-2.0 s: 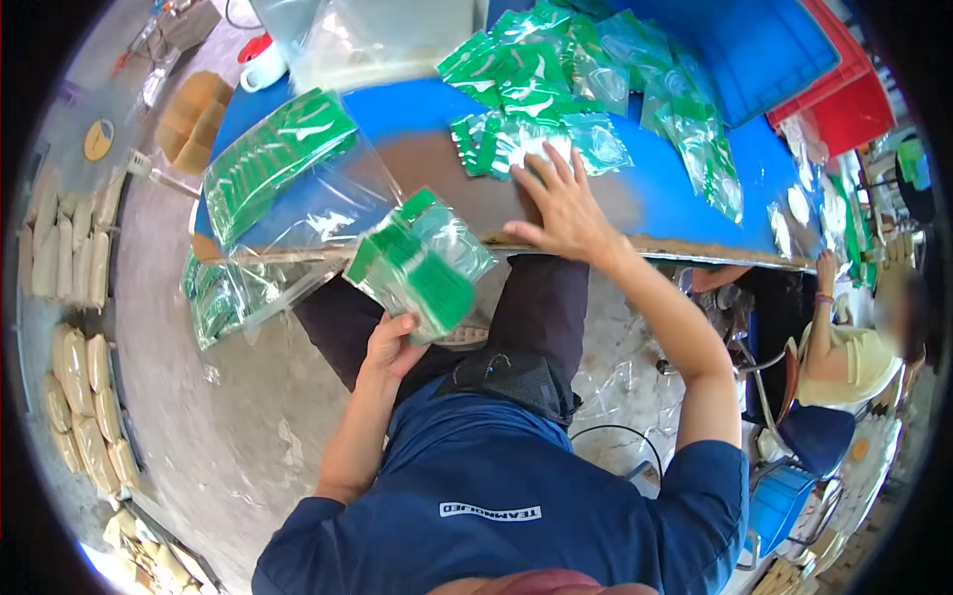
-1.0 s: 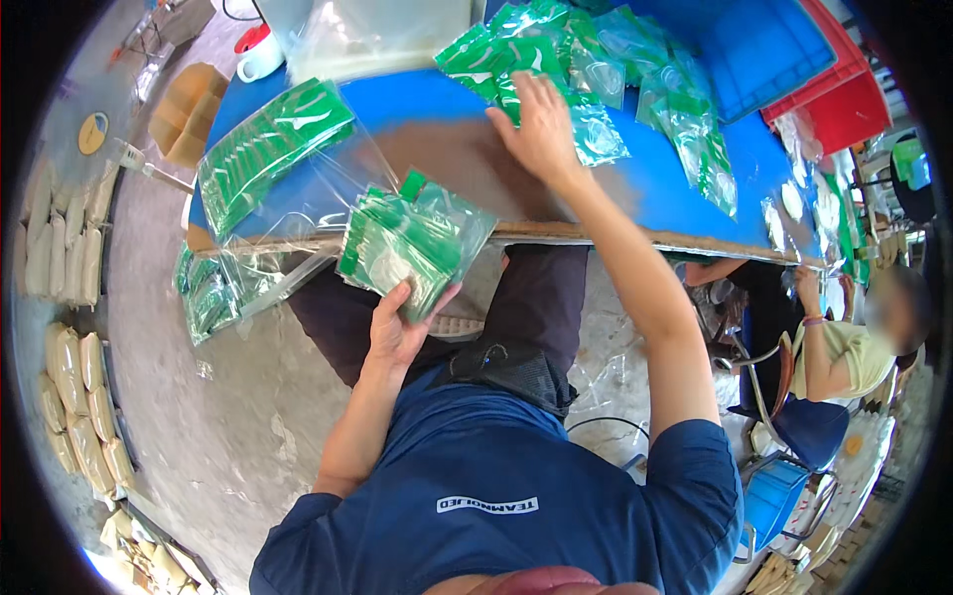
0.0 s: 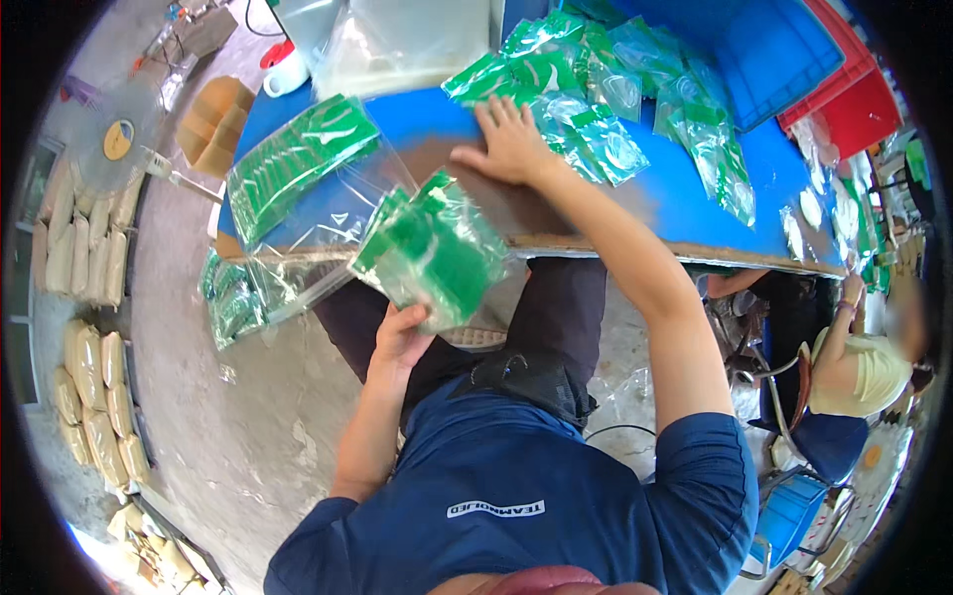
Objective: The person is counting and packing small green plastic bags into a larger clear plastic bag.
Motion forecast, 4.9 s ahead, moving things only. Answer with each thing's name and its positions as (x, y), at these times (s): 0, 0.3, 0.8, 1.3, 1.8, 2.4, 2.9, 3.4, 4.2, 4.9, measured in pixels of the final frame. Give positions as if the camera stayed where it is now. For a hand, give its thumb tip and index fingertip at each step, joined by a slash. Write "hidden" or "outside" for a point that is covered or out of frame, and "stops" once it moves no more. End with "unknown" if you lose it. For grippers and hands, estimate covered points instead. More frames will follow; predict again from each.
stack of small green packets: (429, 253) (390, 279) (458, 261) (456, 267) (451, 249) (490, 184) (496, 158) (503, 166) (529, 219) (536, 225)
pile of loose green packets: (603, 86) (622, 83) stops
left hand: (419, 311)/(424, 267) (383, 324)/(414, 264) (438, 311)/(456, 272) (423, 314)/(453, 278) (468, 296)/(466, 264) (499, 216)/(444, 114) (506, 203)/(456, 125) (491, 216)/(453, 128) (489, 202)/(448, 164) (417, 197)/(399, 137)
right hand: (461, 144)/(482, 99) (492, 232)/(497, 212) (560, 240)/(574, 195) (539, 252)/(548, 205) (481, 290)/(505, 181) (489, 218)/(522, 138) (488, 188)/(516, 133) (520, 189)/(534, 142) (520, 231)/(523, 187) (569, 204)/(548, 195)

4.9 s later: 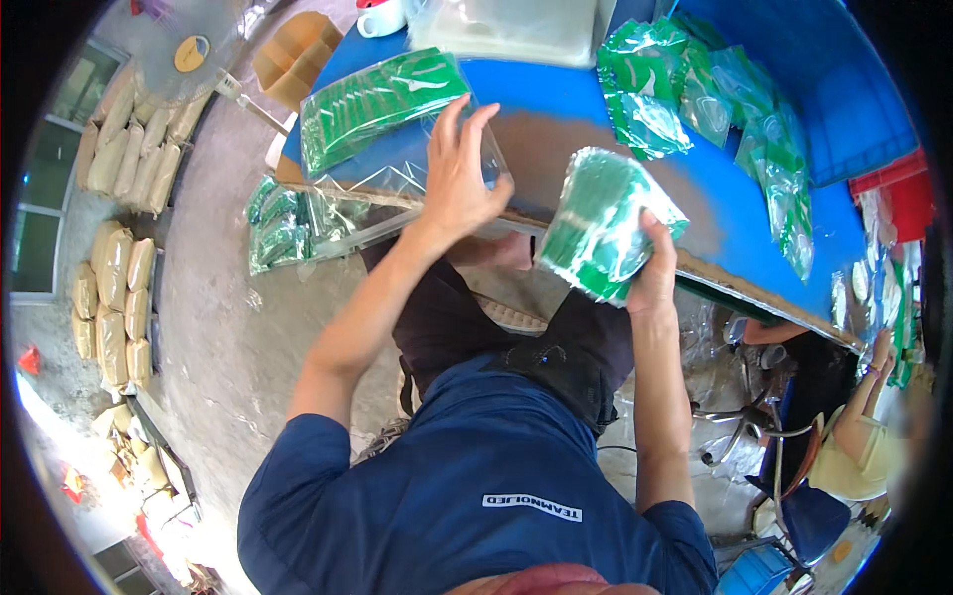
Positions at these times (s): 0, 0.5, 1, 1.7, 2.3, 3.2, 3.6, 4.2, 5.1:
stack of small green packets: (608, 223) (559, 217) (525, 171) (477, 200) (514, 170) (474, 152) (468, 182) (480, 182) (464, 149)
large clear plastic bag of green packets: (395, 137) (397, 132) (414, 133) (428, 143) (459, 149) (517, 149) (518, 166) (523, 177) (523, 173)
left hand: (496, 168)/(493, 104) (395, 170)/(404, 146) (455, 117)/(447, 107) (486, 122)/(482, 112) (571, 95)/(560, 85) (457, 131)/(456, 100) (469, 144)/(455, 121) (497, 112)/(497, 99) (512, 116)/(515, 71)
right hand: (645, 211)/(625, 197) (580, 200)/(574, 188) (537, 140)/(526, 144) (476, 142)/(462, 146) (572, 131)/(512, 123) (509, 113)/(472, 109) (480, 143)/(451, 156) (574, 137)/(576, 165) (498, 201)/(489, 190)

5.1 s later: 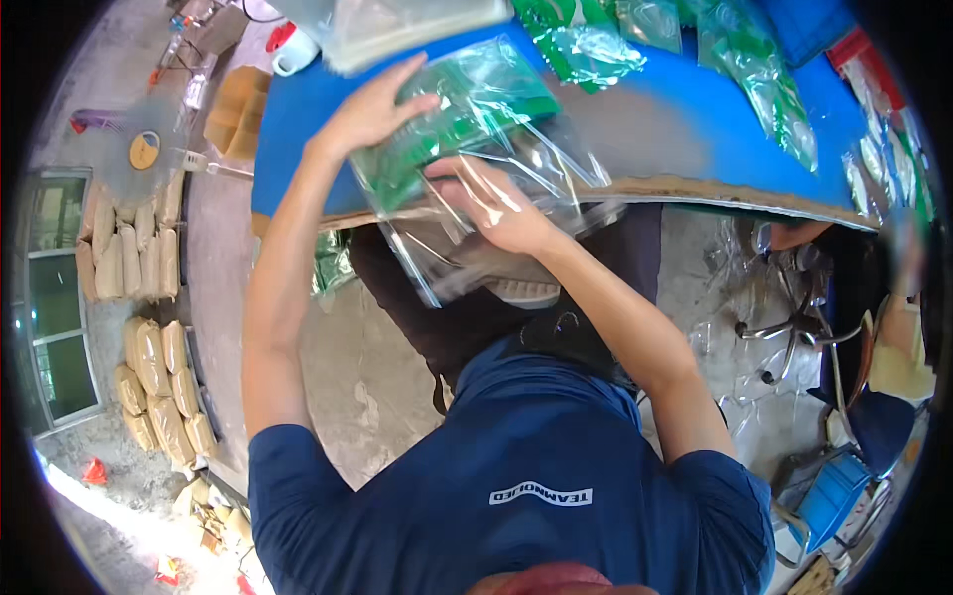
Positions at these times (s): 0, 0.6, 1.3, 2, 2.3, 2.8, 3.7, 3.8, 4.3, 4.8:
large clear plastic bag of green packets: (474, 156) (483, 168) (364, 138) stops
stack of small green packets: hidden hidden hidden (522, 208) (515, 195) (491, 204) (497, 193) (478, 205) (478, 235) (465, 226)
pile of loose green packets: (670, 33) (677, 25) (679, 46) (658, 32) (658, 32) (658, 32) (674, 30) (710, 31) stops
left hand: (446, 104)/(436, 58) (494, 168)/(476, 100) (471, 199)/(465, 195) (534, 228)/(536, 213) (533, 216)/(534, 202) (526, 235)/(518, 202) (506, 222)/(503, 204) (494, 238)/(486, 217) (487, 268)/(485, 229) (477, 258)/(474, 222)
right hand: (457, 193)/(447, 184) (592, 22)/outside (605, 122)/(615, 75) (588, 173)/(585, 139) (560, 119)/(551, 102) (584, 167)/(576, 157) (560, 104)/(577, 52) (553, 146)/(561, 82) (592, 148)/(589, 124) (556, 201)/(552, 160)

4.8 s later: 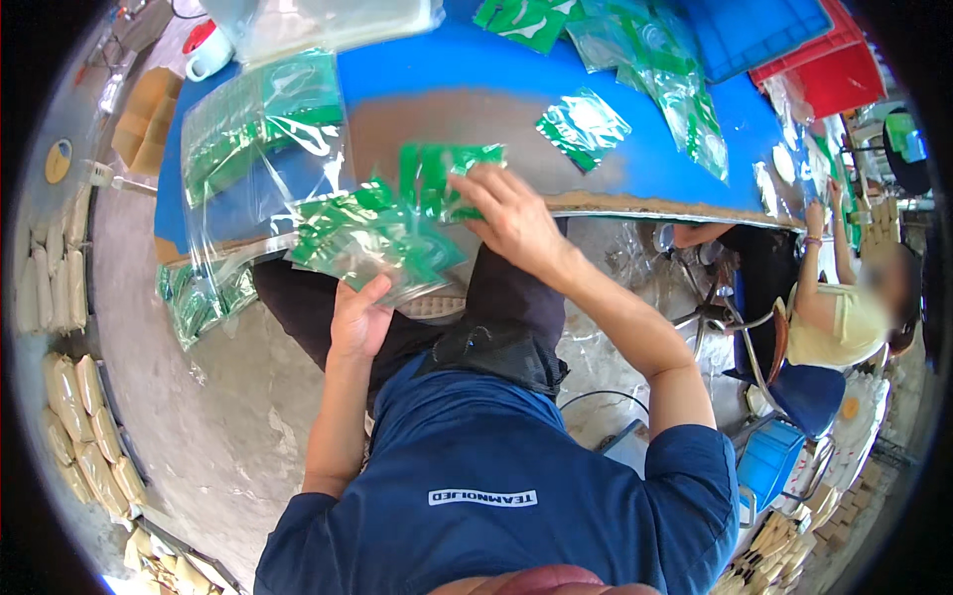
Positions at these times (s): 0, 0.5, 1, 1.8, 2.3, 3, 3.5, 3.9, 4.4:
stack of small green packets: (372, 242) (450, 236) (434, 224) (439, 115) (439, 119) (426, 128) (375, 215) (408, 215) (446, 218)
pile of loose green packets: (625, 45) (625, 45) (625, 45) (625, 45) (625, 45) (642, 50) (647, 41) (655, 41) (655, 41)
left hand: (386, 276)/(380, 237) (449, 270)/(449, 240) (433, 260)/(426, 228) (444, 168)/(411, 113) (442, 166)/(412, 110) (436, 172)/(423, 144) (387, 245)/(391, 214) (416, 257)/(406, 224) (435, 258)/(440, 233)
right hand: (467, 212)/(465, 171) (590, 128)/(584, 101) (491, 76)/(516, 39) (462, 171)/(495, 90) (458, 170)/(483, 109) (585, 49)/(639, 44) (491, 138)/(521, 83) (578, 142)/(598, 111) (577, 132)/(591, 103)

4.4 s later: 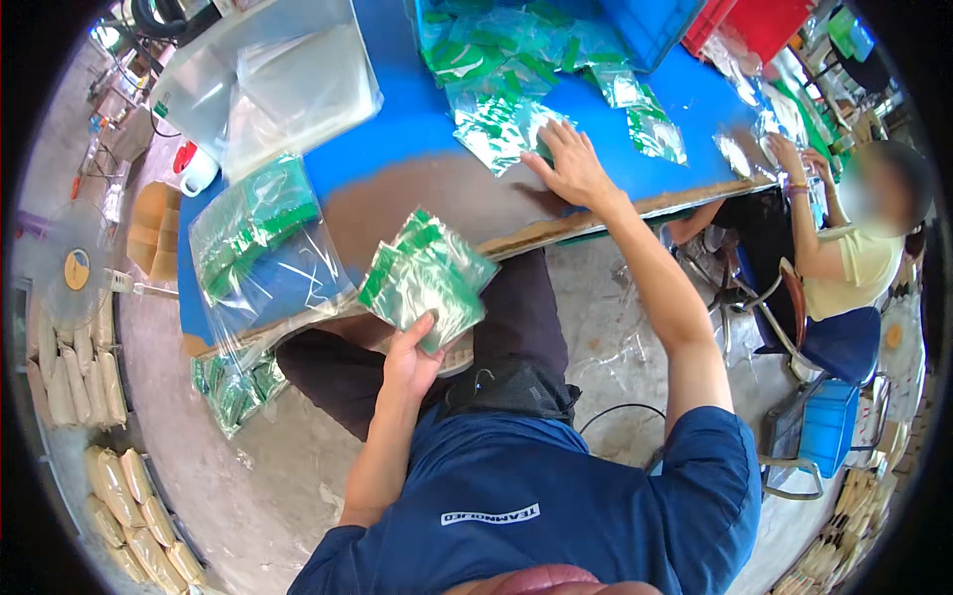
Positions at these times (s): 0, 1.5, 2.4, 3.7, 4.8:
stack of small green packets: (426, 280) (381, 291) stops
left hand: (423, 317)/(425, 294) (387, 326)/(383, 298) (392, 328)/(385, 298) (380, 331)/(377, 303) (368, 348)/(385, 309)
right hand: (519, 168)/(525, 137) (443, 236)/(450, 199) (427, 255)/(413, 245) (415, 237)/(418, 226) (482, 175)/(492, 133)

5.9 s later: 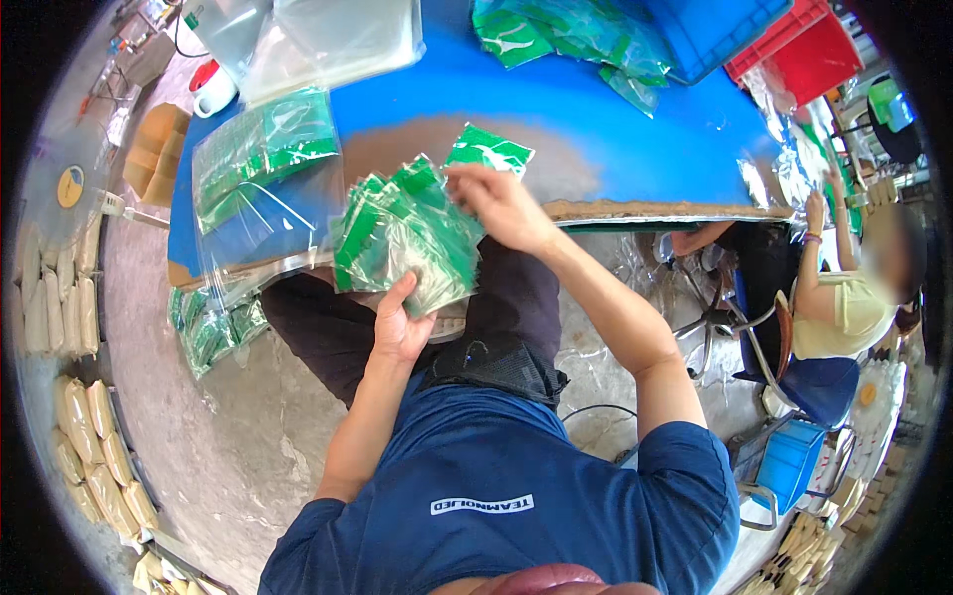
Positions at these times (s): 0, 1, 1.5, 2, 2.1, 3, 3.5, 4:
stack of small green packets: (407, 238) (395, 247) (389, 243) (380, 249) (378, 255) (429, 142) (414, 119) (420, 138)
small green and clear packet: (514, 37) (514, 37) (517, 44) (481, 163) (472, 192) hidden hidden hidden
left hand: (406, 276)/(411, 255) (383, 308)/(396, 271) (394, 284)/(392, 255) (383, 294)/(377, 259) (380, 300)/(378, 264) (431, 196)/(387, 112) (424, 167)/(371, 93) (432, 187)/(380, 102)
right hand: (466, 186)/(458, 168) (528, 148)/(542, 119) (479, 103)/(506, 63) (483, 235)/(486, 165) (484, 239)/(475, 189) (439, 193)/(471, 97) (423, 181)/(460, 89) (437, 195)/(459, 114)

